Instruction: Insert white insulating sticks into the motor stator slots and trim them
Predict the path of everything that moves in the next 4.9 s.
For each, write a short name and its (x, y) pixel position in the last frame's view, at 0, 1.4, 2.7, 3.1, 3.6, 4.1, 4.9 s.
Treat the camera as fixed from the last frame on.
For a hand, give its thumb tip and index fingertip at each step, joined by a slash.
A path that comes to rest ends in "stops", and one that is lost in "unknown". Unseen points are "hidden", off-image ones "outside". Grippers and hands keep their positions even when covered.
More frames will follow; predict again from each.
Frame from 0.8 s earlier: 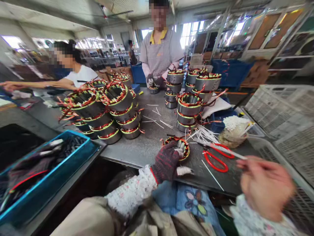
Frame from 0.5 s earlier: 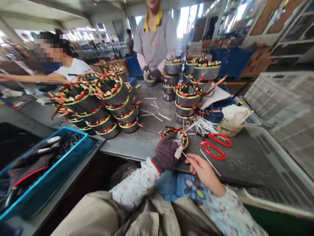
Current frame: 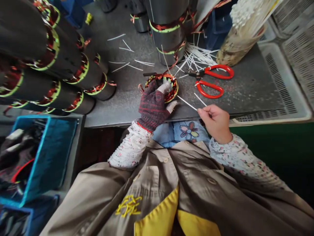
copper-wound motor stator: (162, 88) (161, 89) (162, 89) (169, 91) (171, 90) (172, 91) (166, 91)
white insulating stick: (188, 104) (177, 97) (184, 98) (184, 75) (177, 60) hidden hidden
white insulating stick: hidden hidden hidden hidden hidden (241, 27) (191, 110)
left hand: (179, 105)/(170, 88) (172, 93)/(175, 89) (175, 99)/(172, 100) (178, 107)/(180, 93) (165, 96)/(161, 97) (172, 107)/(170, 103) (178, 106)/(172, 94)
right hand: (197, 109)/(200, 116) (179, 97)/(175, 102) (193, 88)/(194, 106) (186, 86)/(187, 93) (176, 106)/(171, 104) (236, 30)/(240, 31) (193, 123)/(191, 125)

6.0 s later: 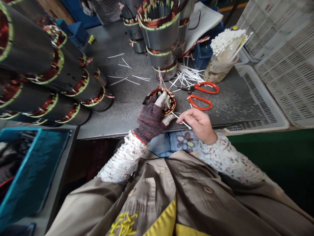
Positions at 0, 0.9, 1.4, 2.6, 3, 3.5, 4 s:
red-handled scissors: (197, 93) (197, 93) (197, 93) (197, 93) (197, 100) (197, 106) (189, 120)
white insulating stick: (181, 120) (170, 113) (184, 106) (175, 116) (175, 116) (175, 116) (157, 101)
left hand: (174, 116)/(168, 94) (170, 113)/(174, 110) (167, 108)/(168, 97) (178, 119)/(170, 110) (171, 122)/(166, 112) (169, 124)/(164, 114) (168, 123)/(162, 114)
right hand: (184, 120)/(182, 123) (171, 115)/(178, 124) (209, 107)/(203, 110) (208, 100)/(199, 88) (192, 107)/(189, 90) (189, 106)/(186, 98) (186, 123)/(183, 116)

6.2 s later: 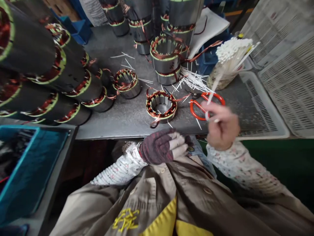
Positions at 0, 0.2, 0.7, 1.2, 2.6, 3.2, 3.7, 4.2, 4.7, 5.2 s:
white insulating stick: (219, 87) (180, 126) (174, 113) (172, 115) (188, 97) (182, 83) stops
white insulating stick: hidden hidden hidden hidden hidden hidden (185, 123) (175, 115) (179, 118) (171, 97)
left hand: (180, 145)/(182, 141) (173, 119)/(169, 96) (171, 113)/(171, 105) (171, 114)/(174, 111) (163, 116)/(162, 115) (171, 120)/(168, 118) (174, 119)/(168, 98) (172, 113)/(173, 109) (173, 115)/(174, 111) (179, 121)/(178, 116)

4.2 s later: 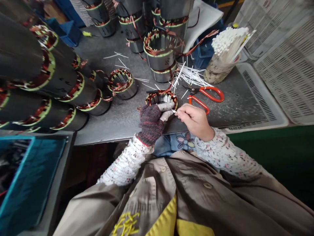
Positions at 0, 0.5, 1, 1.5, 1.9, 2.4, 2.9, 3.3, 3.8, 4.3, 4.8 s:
copper-wound motor stator: (161, 105) (161, 106) (166, 106) (170, 105) (175, 105) (165, 104) (166, 106) (165, 105) (165, 106) (169, 109) (168, 107)
white insulating stick: (175, 112) (180, 115) (169, 94) (168, 86) (168, 86) hidden hidden hidden hidden hidden hidden
white insulating stick: hidden hidden hidden hidden (231, 51) (184, 121) (179, 116) (177, 115) (183, 118) (158, 92) (175, 99)
left hand: (172, 110)/(173, 106) (172, 112)/(174, 108) (179, 118)/(178, 113) unknown
right hand: (177, 111)/(177, 119) (178, 113)/(184, 123) (172, 80)/(171, 94) (178, 114)/(173, 114) (224, 54)/(228, 54) (197, 135)/(195, 140) (180, 114)/(177, 120) (179, 114)/(180, 121) (182, 119)/(186, 129) (180, 77)/(180, 94) (204, 102)/(198, 87)

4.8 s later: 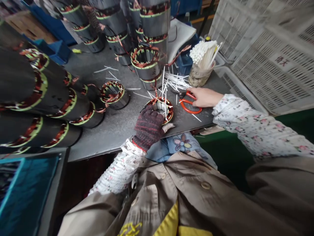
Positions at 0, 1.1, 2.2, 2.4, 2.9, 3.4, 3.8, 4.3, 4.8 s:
copper-wound motor stator: (159, 112) (154, 115) (101, 78) (105, 81) (97, 72) stops
copper-wound motor stator: (147, 64) (147, 64) (147, 64) (147, 64) (148, 63) (140, 98) (148, 110) (147, 110) (150, 108)
red-handled scissors: (188, 100) (187, 118) (188, 99) stops
white insulating stick: (165, 104) (156, 111) hidden hidden hidden hidden hidden hidden hidden
white insulating stick: hidden hidden hidden hidden hidden hidden (205, 58) (167, 113) (162, 113)
left hand: (173, 127)/(162, 121) (163, 133)/(158, 122) (119, 88)/(103, 86) (117, 90)/(101, 87) (158, 75)/(152, 68) (152, 105)/(149, 99) (134, 110)/(130, 101) (158, 124)/(151, 103) (160, 115)/(152, 98)
right hand: (192, 104)/(185, 91) (181, 119)/(177, 112) (187, 107)/(187, 102) (188, 107)/(187, 103) (187, 107)/(186, 102) (195, 94)/(195, 94) (201, 57)/(204, 63) (180, 135)/(177, 137) (165, 114)/(166, 118)

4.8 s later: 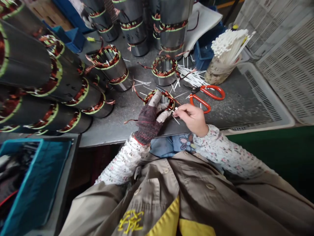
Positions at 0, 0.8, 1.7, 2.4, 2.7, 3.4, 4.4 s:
copper-wound motor stator: (160, 104) (159, 106) (165, 106) (169, 108) (167, 108) (165, 107) (163, 107)
white insulating stick: (174, 111) (172, 113) (162, 98) (178, 90) (178, 90) (178, 90) hidden
white insulating stick: hidden hidden hidden (229, 58) (240, 49) (177, 114) (177, 116)
left hand: (169, 112)/(164, 94) (170, 113)/(171, 109) (165, 122)/(168, 108) (161, 120)/(167, 117) (171, 120)/(167, 117) (173, 116)/(167, 95) (172, 114)/(175, 110)
right hand: (176, 112)/(176, 116) (176, 113)/(182, 122) (164, 118)/(168, 113) (218, 63)/(222, 63) (234, 56)/(230, 56) (181, 118)/(180, 124) (180, 117)/(180, 120)

